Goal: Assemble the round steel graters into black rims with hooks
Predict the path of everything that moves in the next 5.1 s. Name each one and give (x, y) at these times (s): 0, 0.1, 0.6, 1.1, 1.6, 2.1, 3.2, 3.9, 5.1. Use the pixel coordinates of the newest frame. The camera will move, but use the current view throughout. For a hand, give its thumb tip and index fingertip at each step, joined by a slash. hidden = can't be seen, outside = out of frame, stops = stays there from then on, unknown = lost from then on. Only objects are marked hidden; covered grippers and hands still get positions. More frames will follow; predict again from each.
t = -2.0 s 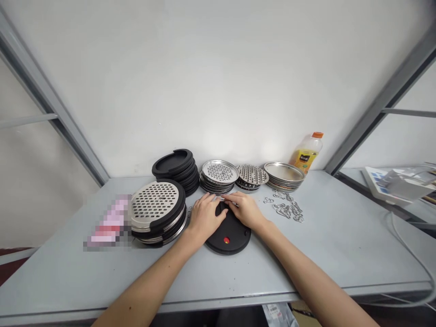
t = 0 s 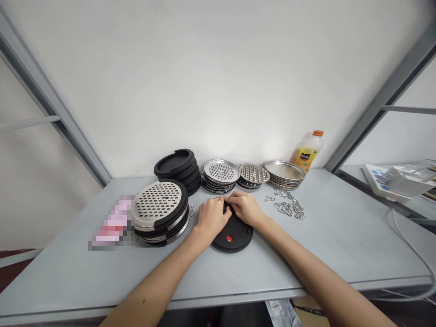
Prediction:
round steel grater with black rim: (230, 228) (230, 228) (230, 228) (231, 229) (230, 228) (229, 230) (230, 229) (229, 227) (227, 210)
left hand: (226, 207)/(225, 201) (227, 207)/(224, 203) (226, 207)/(223, 205) (227, 207)/(225, 203) (227, 206)/(225, 201) (227, 206)/(224, 200) (230, 201)/(231, 194) (233, 261)/(239, 226) (213, 206)/(214, 186)
right hand: (231, 201)/(222, 202) (230, 201)/(222, 203) (230, 202)/(223, 204) (234, 202)/(224, 204) (234, 201)/(225, 203) (233, 202)/(225, 204) (237, 198)/(231, 194) (237, 194)/(232, 189) (242, 199)/(238, 193)

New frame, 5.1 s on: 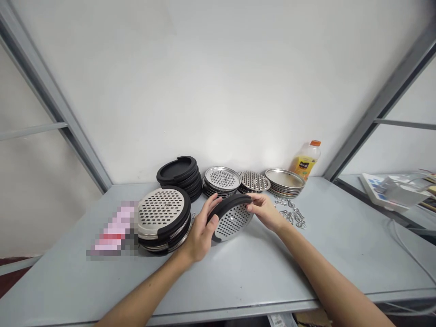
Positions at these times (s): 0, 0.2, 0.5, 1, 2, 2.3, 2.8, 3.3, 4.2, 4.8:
round steel grater with black rim: (230, 218) (242, 220) (244, 222) (243, 232) (233, 222) (229, 216) (227, 212) (228, 210) (229, 215) (227, 219)
left hand: (217, 214)/(217, 194) (232, 239)/(236, 211) (236, 248)/(242, 231) (246, 264)/(245, 235) (232, 234)/(229, 224) (225, 223)/(220, 233) (228, 222)/(225, 207) (227, 221)/(226, 216) (235, 242)/(237, 213) (232, 242)/(235, 218)
right hand: (245, 208)/(240, 201) (246, 194)/(242, 199) (243, 195)/(238, 202) (243, 192)/(235, 204) (250, 191)/(248, 199) (249, 203)/(241, 196) (241, 208)/(234, 199) (251, 196)/(239, 196) (242, 209)/(235, 202) (241, 240)/(227, 208)

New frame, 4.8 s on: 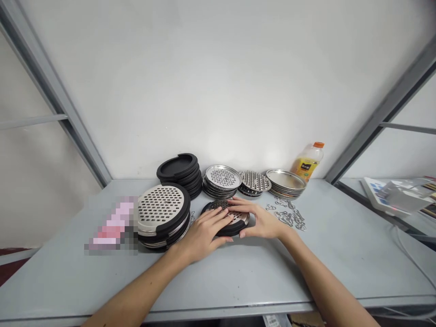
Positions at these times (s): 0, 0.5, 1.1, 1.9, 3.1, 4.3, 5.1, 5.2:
round steel grater with black rim: (226, 218) (229, 217) (234, 210) (156, 199) stops
left hand: (230, 241)/(235, 217) (233, 236)/(235, 214) (231, 230)/(240, 204) (135, 229)/(152, 207) (142, 227)/(144, 192) (222, 220)/(233, 211) (220, 220)/(224, 211) (219, 219)/(220, 211)
right hand: (239, 239)/(226, 207) (239, 226)/(230, 206) (257, 214)/(248, 198) (177, 207)/(162, 198) (177, 228)/(172, 198) (237, 210)/(231, 209) (237, 208)/(232, 206) (238, 208)/(234, 204)

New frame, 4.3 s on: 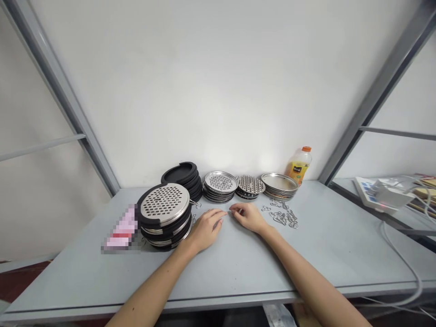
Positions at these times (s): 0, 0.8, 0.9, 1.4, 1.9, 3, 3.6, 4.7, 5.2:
shallow round steel tray: (279, 183) (279, 183) (279, 183) (279, 183) (279, 183) (279, 183) (278, 180) (291, 178) (237, 212)
left hand: (221, 221)/(230, 212) (219, 221)/(223, 213) (219, 220)/(219, 213) (222, 223)/(221, 215) (229, 228)/(228, 216) (222, 225)/(223, 216) (222, 226)/(223, 219) (224, 224)/(225, 212) (225, 221)/(230, 218)
right hand: (235, 212)/(229, 211) (234, 210)/(231, 209) (235, 211)/(232, 207) (233, 211)/(230, 208) (232, 211)/(229, 210) (242, 201)/(236, 198) (276, 185)/(279, 175) (313, 176)/(298, 175) (257, 201)/(254, 204)

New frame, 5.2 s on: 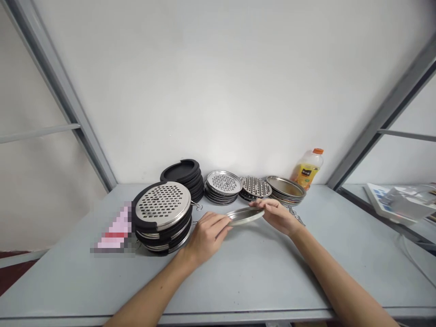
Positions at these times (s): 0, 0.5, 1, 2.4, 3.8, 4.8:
shallow round steel tray: (242, 216) (238, 221) (238, 227) (245, 233) (249, 231) (244, 230)
perforated steel disc: (256, 186) (256, 186) (256, 186) (256, 186) (254, 182) (251, 203)
left hand: (228, 227)/(235, 223) (232, 234)/(238, 235) (234, 253)/(228, 212) (231, 236)/(230, 211) (236, 246)/(238, 228) (233, 242)/(233, 221)
right hand: (265, 205)/(261, 209) (260, 201)/(256, 202) (248, 227)/(238, 210) (261, 201)/(259, 199) (267, 196)/(268, 181) (270, 198)/(279, 199)

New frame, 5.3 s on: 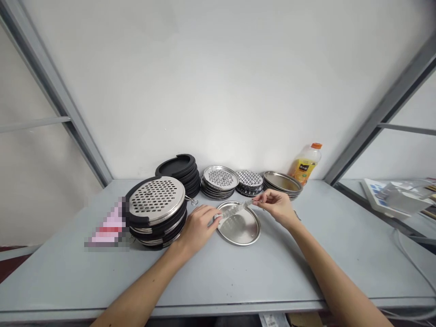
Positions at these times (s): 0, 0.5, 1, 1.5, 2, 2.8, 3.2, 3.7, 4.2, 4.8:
perforated steel disc: (233, 211) (235, 218) (235, 222) (236, 224) (237, 225) stops
left hand: (219, 217)/(224, 216) (218, 218)/(223, 219) (222, 225)/(224, 226) (225, 231)/(227, 235) (228, 236)/(230, 239) (227, 237)/(227, 232) (223, 235)/(224, 212) (228, 243)/(225, 215) (230, 244)/(224, 220) (231, 243)/(224, 220)
right hand: (255, 203)/(265, 203) (256, 213)/(254, 207) (248, 207)/(245, 206) (247, 211)/(241, 209) (245, 215)/(242, 215) stops

